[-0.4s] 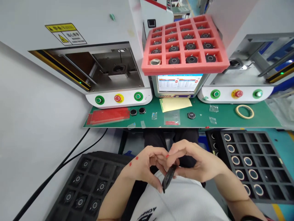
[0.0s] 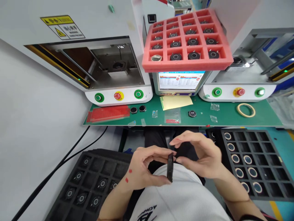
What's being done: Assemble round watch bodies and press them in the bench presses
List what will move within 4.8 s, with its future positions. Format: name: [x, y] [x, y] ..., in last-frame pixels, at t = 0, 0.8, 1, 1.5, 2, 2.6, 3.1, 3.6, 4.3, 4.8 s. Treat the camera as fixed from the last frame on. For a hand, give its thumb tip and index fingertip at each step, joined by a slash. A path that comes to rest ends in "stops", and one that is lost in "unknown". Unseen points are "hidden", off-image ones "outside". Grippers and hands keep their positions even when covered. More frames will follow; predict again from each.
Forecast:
round black watch body: [170, 168] [170, 166] [170, 166] [164, 153] [162, 147] [167, 152] [174, 154] [170, 159] [175, 177] [175, 174]
left hand: [173, 188]/[174, 155] [172, 175]/[169, 156] [173, 175]/[169, 156] [165, 166]/[165, 142] [163, 141]/[168, 146] [170, 151]/[175, 150] [175, 155]/[182, 150] [170, 148]/[178, 159] [174, 158]/[184, 170] [171, 158]/[180, 165]
right hand: [179, 162]/[178, 146] [173, 175]/[179, 177] [172, 175]/[179, 177] [180, 160]/[182, 150] [190, 152]/[193, 155] [172, 151]/[163, 139] [176, 151]/[169, 148] [180, 181]/[185, 151] [175, 186]/[187, 170] [176, 188]/[186, 161]

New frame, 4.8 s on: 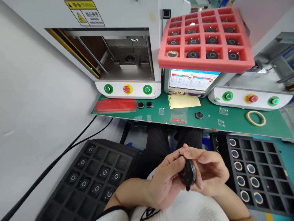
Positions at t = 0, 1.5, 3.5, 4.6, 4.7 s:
round black watch body: [188, 173] [200, 115] [185, 105] stops
round black watch body: [199, 115] [219, 127] [199, 111] stops
round black watch body: [130, 58] [130, 58] [131, 56] [224, 180] [222, 179]
round black watch body: [254, 66] [254, 66] [263, 63] [233, 153] [232, 154]
left hand: [186, 156]/[191, 164] [198, 120]/[201, 114] [134, 53]/[133, 53] [213, 199]/[223, 162] [212, 196]/[220, 159]
right hand: [187, 186]/[201, 161] [215, 129]/[216, 122] [271, 59]/[266, 62] [253, 158]/[221, 145] [252, 158]/[220, 145]

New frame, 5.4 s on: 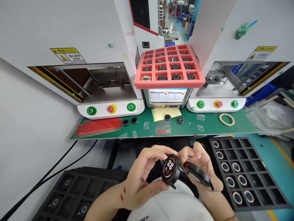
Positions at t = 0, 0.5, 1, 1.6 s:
round black watch body: [170, 169] [165, 155] [153, 126] [152, 126]
round black watch body: [198, 174] [189, 154] [189, 127] hidden
left hand: [166, 188]/[167, 161] [161, 164]/[159, 148] [153, 128]/[154, 126] [171, 117]/[170, 115]
right hand: [215, 194]/[200, 160] [188, 161]/[194, 149] [189, 129]/[188, 126] [178, 122]/[179, 117]

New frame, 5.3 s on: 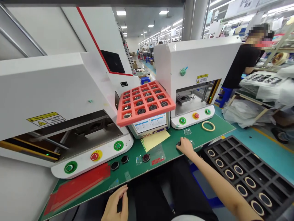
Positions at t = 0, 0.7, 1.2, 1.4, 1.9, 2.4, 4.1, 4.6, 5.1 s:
round black watch body: [179, 144] [162, 186] [169, 200] [172, 201] [170, 202] [149, 175] hidden [145, 86] [145, 86]
left hand: [123, 194]/[126, 188] [163, 187]/[165, 183] [160, 205]/[166, 190] [162, 205]/[167, 191] [162, 204]/[166, 191] [146, 180]/[148, 173] unknown
right hand: [177, 143]/[179, 141] [171, 201]/[163, 178] [173, 195]/[169, 195] [173, 198]/[172, 198] [173, 198]/[170, 195] [171, 190]/[171, 192] unknown

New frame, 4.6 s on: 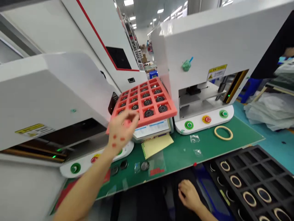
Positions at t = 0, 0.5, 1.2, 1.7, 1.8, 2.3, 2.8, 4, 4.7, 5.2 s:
round black watch body: [145, 166] [144, 167] outside outside outside outside outside outside [140, 191] [129, 188]
left hand: [139, 116]/[140, 116] [146, 171]/[146, 165] outside outside outside outside outside outside/[137, 213] [133, 200]/[138, 191] [120, 202]/[125, 190]
right hand: [177, 190]/[178, 194] [179, 191]/[178, 197] outside outside outside outside outside [196, 162]/[195, 164] outside outside

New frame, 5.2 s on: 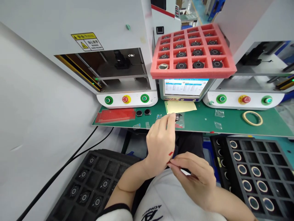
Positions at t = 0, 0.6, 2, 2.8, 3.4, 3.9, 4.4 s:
round black watch body: [177, 117] [179, 135] [193, 160] [193, 157] [173, 140] [177, 145] [188, 154]
left hand: [170, 122]/[175, 116] [181, 134]/[180, 132] [187, 173]/[194, 147] [188, 169]/[197, 146] [173, 135]/[177, 141] [178, 143]/[183, 147] [189, 159]/[195, 150]
right hand: [172, 163]/[170, 165] [191, 157]/[195, 161] [201, 168]/[202, 168] [200, 162]/[201, 159] [216, 154]/[214, 161] [197, 152]/[196, 148] [193, 156]/[188, 146]

